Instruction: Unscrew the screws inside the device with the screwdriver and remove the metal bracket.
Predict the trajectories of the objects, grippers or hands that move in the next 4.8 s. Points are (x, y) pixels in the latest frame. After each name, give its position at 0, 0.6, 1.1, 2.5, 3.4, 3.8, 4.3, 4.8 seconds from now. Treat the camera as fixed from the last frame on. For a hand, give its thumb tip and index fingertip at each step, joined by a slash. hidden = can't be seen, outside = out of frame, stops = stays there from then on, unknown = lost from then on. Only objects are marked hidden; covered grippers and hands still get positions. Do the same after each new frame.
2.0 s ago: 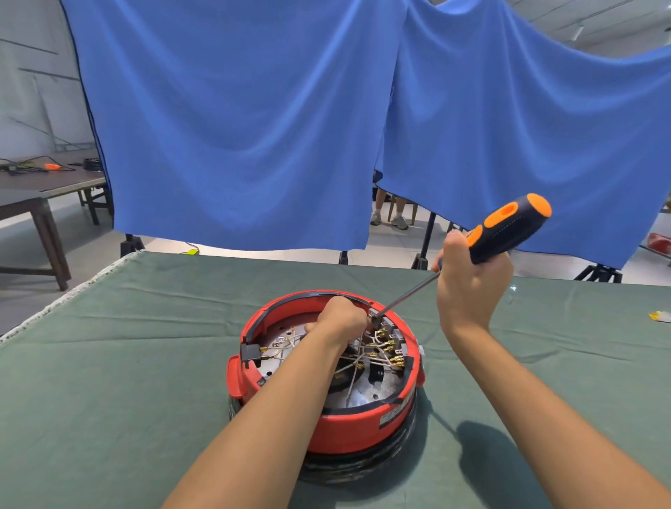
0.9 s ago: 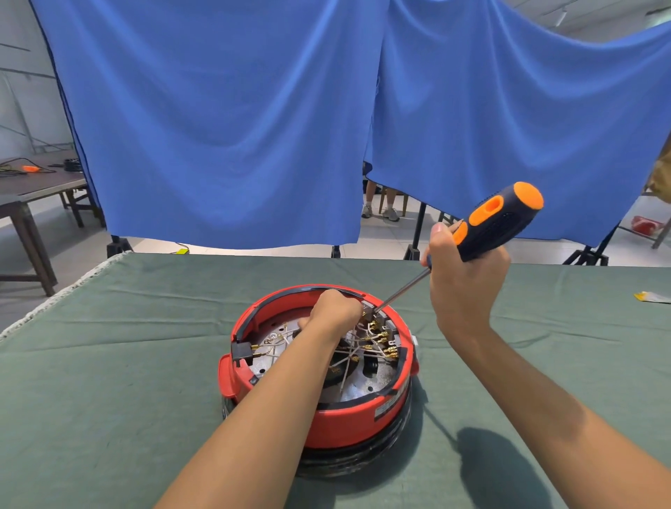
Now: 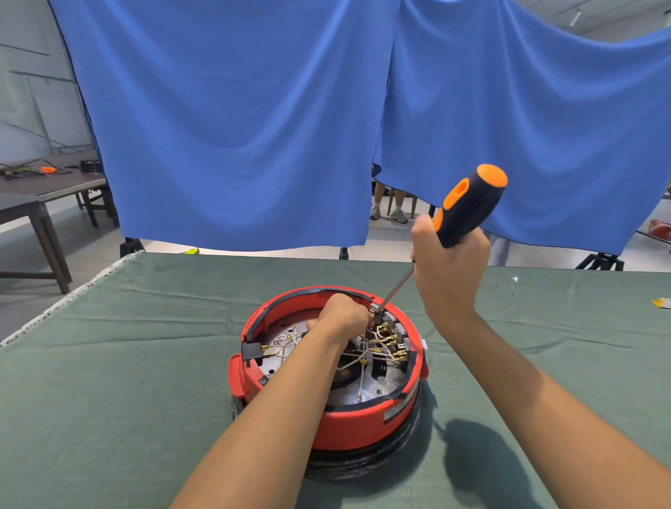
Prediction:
orange and black screwdriver: (451, 226) (482, 225) (452, 233) (459, 197) (488, 235) (443, 148) (331, 219) (353, 254)
white wire with brass terminals: hidden hidden hidden hidden (371, 326) (349, 280) (302, 281) (290, 256)
left hand: (364, 317)/(369, 322) (363, 309)/(358, 316) (366, 315)/(362, 318) (361, 314)/(357, 318) (350, 259)/(355, 270) (289, 234)/(296, 237) (295, 242)/(304, 247) (296, 248)/(307, 255)
right hand: (421, 218)/(433, 248) (449, 213)/(451, 244) (419, 225)/(434, 253) (429, 198)/(440, 219) (451, 226)/(449, 252) (401, 152)/(418, 167) (313, 242)/(323, 243) (327, 278)/(342, 282)

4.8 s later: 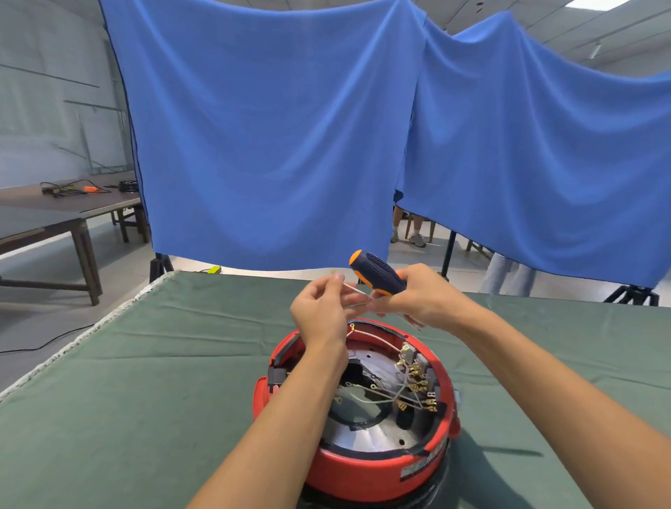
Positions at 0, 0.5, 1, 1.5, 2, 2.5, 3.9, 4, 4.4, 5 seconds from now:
orange and black screwdriver: (390, 282) (441, 329) (443, 317) (492, 245) (495, 244) (491, 261) (521, 251) (531, 250) (493, 268) (510, 254)
round red and black device: (356, 415) (338, 412) (338, 417) (348, 426) stops
white wire with brass terminals: (358, 291) (450, 360) (457, 392) stops
left hand: (334, 274)/(345, 282) (389, 336)/(380, 323) (376, 329)/(377, 318) (377, 308)/(367, 308) (404, 367)/(390, 366) (398, 365)/(392, 370) (395, 361)/(404, 371) stops
right hand: (364, 305)/(378, 310) (423, 350)/(434, 349) (433, 327)/(442, 334) (464, 231)/(496, 271) (461, 236)/(485, 270) (463, 254)/(479, 287) (485, 245)/(487, 271) (495, 246)/(495, 272) (462, 256)/(481, 292) (478, 247)/(487, 278)

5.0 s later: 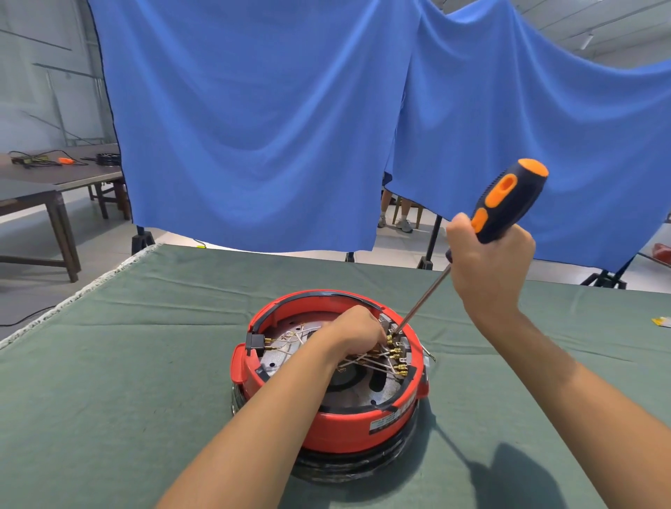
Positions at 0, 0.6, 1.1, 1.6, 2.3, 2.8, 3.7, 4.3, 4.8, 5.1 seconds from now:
orange and black screwdriver: (488, 225) (495, 246) (464, 248) (501, 231) (501, 234) (505, 239) (483, 252) (462, 264) (498, 229) (489, 236)
round red and black device: (329, 382) (329, 382) (329, 382) (329, 382) (329, 382) (329, 382) (321, 371) stops
left hand: (375, 331)/(386, 338) (372, 332)/(384, 342) (371, 330)/(383, 340) (369, 332)/(380, 344) (376, 323)/(374, 341) (375, 335)/(392, 344) (381, 326)/(372, 325) (380, 330)/(371, 327) (373, 329)/(372, 323) (375, 331)/(372, 332)
right hand: (458, 217)/(466, 248) (463, 232)/(466, 266) (436, 237)/(455, 273) (468, 223)/(466, 249) (470, 223)/(473, 257) (470, 223)/(476, 243) (459, 236)/(464, 272) (435, 246)/(445, 276) (469, 221)/(466, 246) (462, 225)/(466, 259)

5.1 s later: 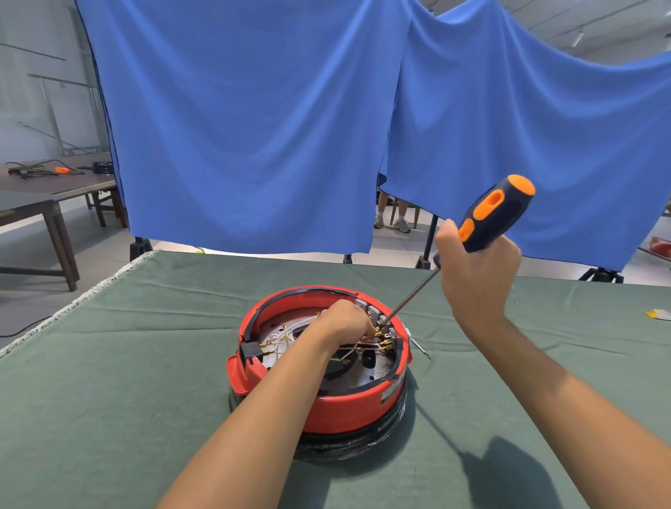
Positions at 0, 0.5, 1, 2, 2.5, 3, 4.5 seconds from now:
orange and black screwdriver: (474, 234) (452, 243) (469, 240) (441, 231) (402, 145) (370, 246) (427, 293)
white wire with brass terminals: hidden hidden hidden (361, 300) (343, 253) (346, 261) (416, 342)
left hand: (370, 330)/(368, 332) (369, 331)/(370, 333) (366, 334)/(369, 336) (355, 248)/(359, 250) (330, 250)/(345, 256) (343, 254)/(358, 262) (366, 309)/(375, 314)
right hand: (448, 224)/(453, 257) (427, 234)/(445, 263) (445, 234)/(444, 256) (414, 218)/(424, 250) (369, 157)/(392, 163) (351, 262)/(363, 267) (423, 308)/(426, 310)

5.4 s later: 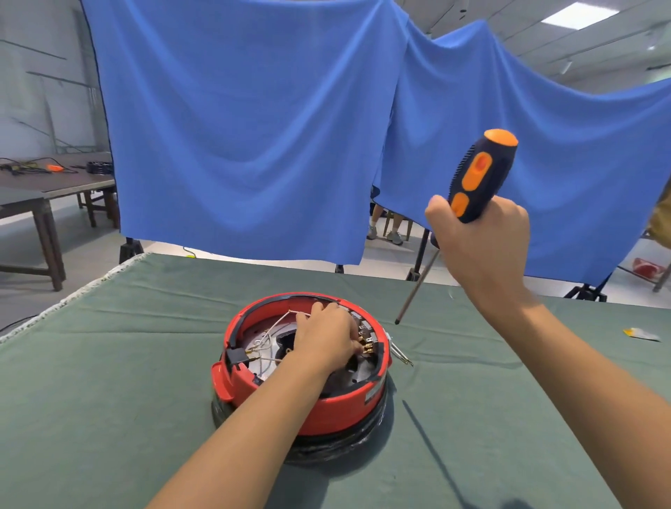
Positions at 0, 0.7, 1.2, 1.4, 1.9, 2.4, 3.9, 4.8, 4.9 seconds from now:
orange and black screwdriver: (467, 205) (450, 255) (442, 283) (442, 284) (432, 288) (445, 259) (472, 262) (416, 222) (407, 202)
white wire with ring terminal: hidden hidden hidden hidden hidden hidden (361, 339) (324, 273) (322, 271)
left hand: (362, 338)/(356, 336) (355, 335)/(351, 336) (354, 331)/(344, 330) (351, 326)/(342, 321) (357, 331)/(335, 325) (356, 331)/(339, 328) (340, 317)/(344, 318) (310, 263)/(314, 270) (307, 262)/(312, 269)
right hand: (442, 201)/(465, 234) (425, 242)/(431, 274) (418, 265)/(426, 292) (415, 269)/(423, 289) (402, 271)/(409, 294) (424, 250)/(433, 279) (449, 252)/(445, 277) (383, 219)/(391, 228) (373, 202)/(381, 210)

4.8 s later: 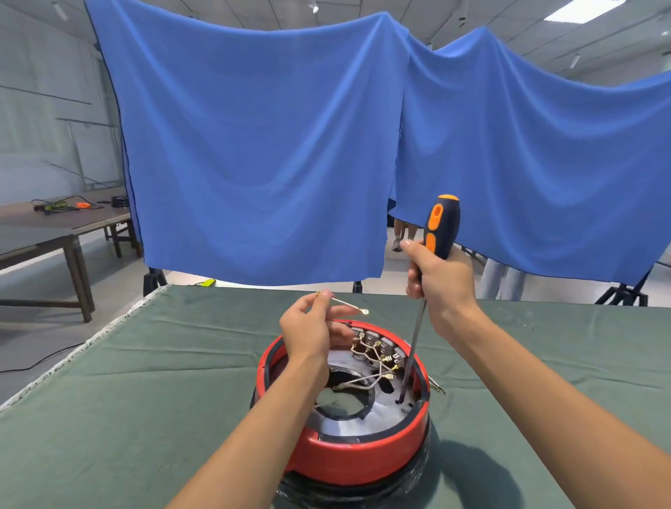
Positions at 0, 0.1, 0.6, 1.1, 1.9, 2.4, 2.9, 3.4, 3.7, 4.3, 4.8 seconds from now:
orange and black screwdriver: (437, 242) (426, 223) (369, 251) (400, 298) (446, 358) (464, 303) (485, 268) (494, 269) (479, 289) (476, 324) (470, 329)
white wire with ring terminal: (344, 303) (342, 301) (359, 295) (382, 321) (431, 376) (444, 390) stops
left hand: (328, 291)/(333, 298) (325, 290)/(331, 298) (345, 296)/(350, 299) (372, 323)/(374, 331) (369, 362)/(367, 357) (368, 360)/(367, 355) (368, 374)/(370, 356) (387, 360)/(382, 363) (383, 370)/(391, 364) (386, 359)/(381, 353) (384, 362)/(384, 355)
right hand: (402, 242)/(411, 251) (390, 225)/(399, 233) (358, 270)/(374, 270) (391, 323)/(401, 318) (441, 379)/(449, 378) (448, 311)/(462, 327) (453, 253)/(508, 290) (465, 263)/(474, 287) (453, 282)/(471, 309) (448, 308)/(463, 333) (437, 313)/(447, 336)

